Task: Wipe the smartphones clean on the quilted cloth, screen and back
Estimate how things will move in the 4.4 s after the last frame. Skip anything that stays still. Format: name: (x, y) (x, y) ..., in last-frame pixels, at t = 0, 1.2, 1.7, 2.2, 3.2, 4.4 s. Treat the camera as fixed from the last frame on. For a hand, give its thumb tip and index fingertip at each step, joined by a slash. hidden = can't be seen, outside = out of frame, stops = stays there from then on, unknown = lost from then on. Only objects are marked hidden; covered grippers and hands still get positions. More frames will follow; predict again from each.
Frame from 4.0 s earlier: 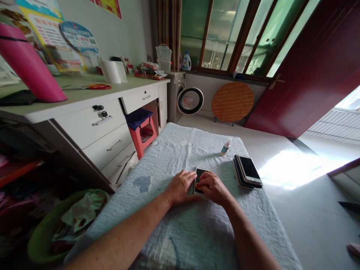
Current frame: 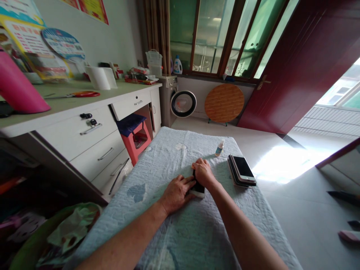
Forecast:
white smartphone: (199, 185) (198, 183) (198, 182) (198, 182) (198, 184) (198, 178)
small orange wiping cloth: hidden (200, 168) (205, 178) (205, 198) hidden hidden
right hand: (195, 168)/(192, 170) (202, 168)/(198, 169) (207, 179)/(205, 181) (207, 196)/(205, 202) (196, 167)/(193, 167) (191, 191)/(191, 196)

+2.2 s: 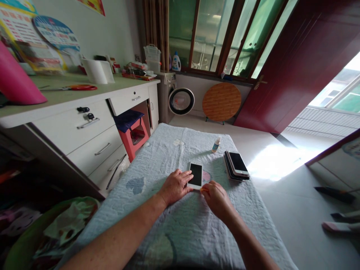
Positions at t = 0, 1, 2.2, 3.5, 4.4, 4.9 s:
small orange wiping cloth: (202, 191) hidden hidden hidden (206, 187) (198, 172)
left hand: (194, 190)/(194, 177) (193, 189)/(193, 178) (193, 189)/(193, 177) (184, 189)/(192, 178) (190, 190)/(193, 179) (189, 189)/(193, 179)
right hand: (204, 189)/(202, 194) (194, 161)/(191, 162) (189, 184)/(188, 189) (199, 188)/(197, 191) (207, 186)/(203, 189) (200, 172)/(199, 174)

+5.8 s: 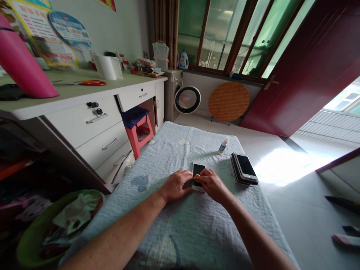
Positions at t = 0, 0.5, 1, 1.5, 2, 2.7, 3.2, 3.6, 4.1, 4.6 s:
small orange wiping cloth: (197, 178) (197, 165) (198, 174) (200, 187) (194, 184) (204, 167) (196, 162) (201, 165) (207, 168) (211, 195)
left hand: (194, 191)/(197, 181) (194, 189)/(197, 182) (195, 189)/(194, 171) (193, 190)/(196, 181) stops
right hand: (198, 180)/(194, 184) (198, 166)/(196, 169) (194, 178)/(190, 181) (202, 190)/(197, 193) (196, 191)/(191, 193) (207, 169)/(204, 172) (199, 163)/(195, 165) (202, 161)/(198, 163) (209, 171)/(206, 170) (210, 195)/(206, 196)

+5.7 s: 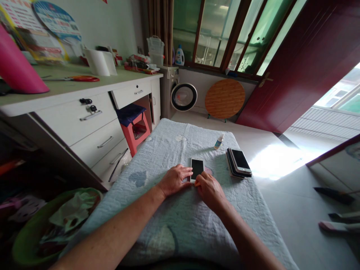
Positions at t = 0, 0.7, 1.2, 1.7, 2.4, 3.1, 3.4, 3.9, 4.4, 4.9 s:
small orange wiping cloth: (196, 184) (205, 177) (203, 156) hidden hidden hidden (200, 158) (193, 180) (205, 172) (206, 176)
left hand: (193, 185)/(194, 176) (192, 183)/(194, 175) (195, 184)/(195, 177) (192, 183)/(194, 175) (192, 182)/(189, 159) (194, 183)/(194, 171) (195, 184)/(195, 173) (194, 182)/(195, 171) (192, 184)/(195, 172) (195, 185)/(196, 167)
right hand: (200, 184)/(197, 186) (206, 174)/(204, 175) (205, 156)/(203, 156) (195, 155)/(191, 155) (191, 166)/(188, 169) (197, 175)/(191, 177) (201, 161)/(197, 161) (197, 182)/(192, 185) (210, 175)/(204, 174) (205, 171)/(203, 171)

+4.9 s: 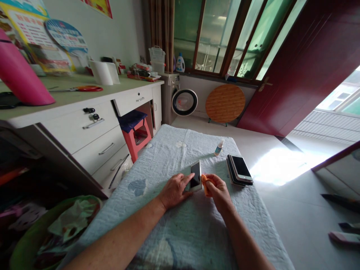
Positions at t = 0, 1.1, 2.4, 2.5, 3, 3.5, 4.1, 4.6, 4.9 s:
small orange wiping cloth: (205, 184) (194, 173) (196, 170) (197, 170) (199, 173) (195, 189) (198, 168) (196, 192) (201, 172)
left hand: (195, 194)/(195, 175) (195, 189)/(190, 185) (187, 190)/(189, 176) (187, 190)/(189, 174) (191, 196)/(191, 178) (194, 196)/(191, 176) (191, 195)/(193, 176) (192, 196)/(193, 178) (194, 197)/(194, 177)
right hand: (204, 180)/(203, 180) (197, 178)/(190, 176) (197, 170)/(195, 173) (197, 170)/(194, 169) (199, 174)/(196, 172) (196, 189)/(194, 194) (199, 168)/(196, 168) (199, 193)/(195, 198) (202, 172)/(199, 173)

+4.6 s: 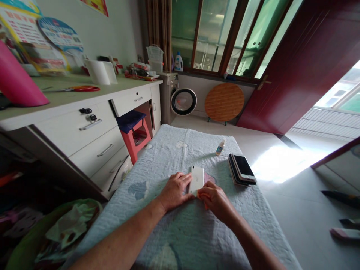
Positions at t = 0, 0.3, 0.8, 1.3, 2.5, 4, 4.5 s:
small orange wiping cloth: (199, 194) (203, 172) (194, 165) (200, 168) hidden (204, 180) (204, 193)
right hand: (202, 194)/(198, 200) (204, 173)/(201, 174) (195, 165)/(194, 167) (201, 166)/(200, 167) (191, 193)/(189, 198) (206, 180)/(203, 180) (208, 194)/(205, 198)

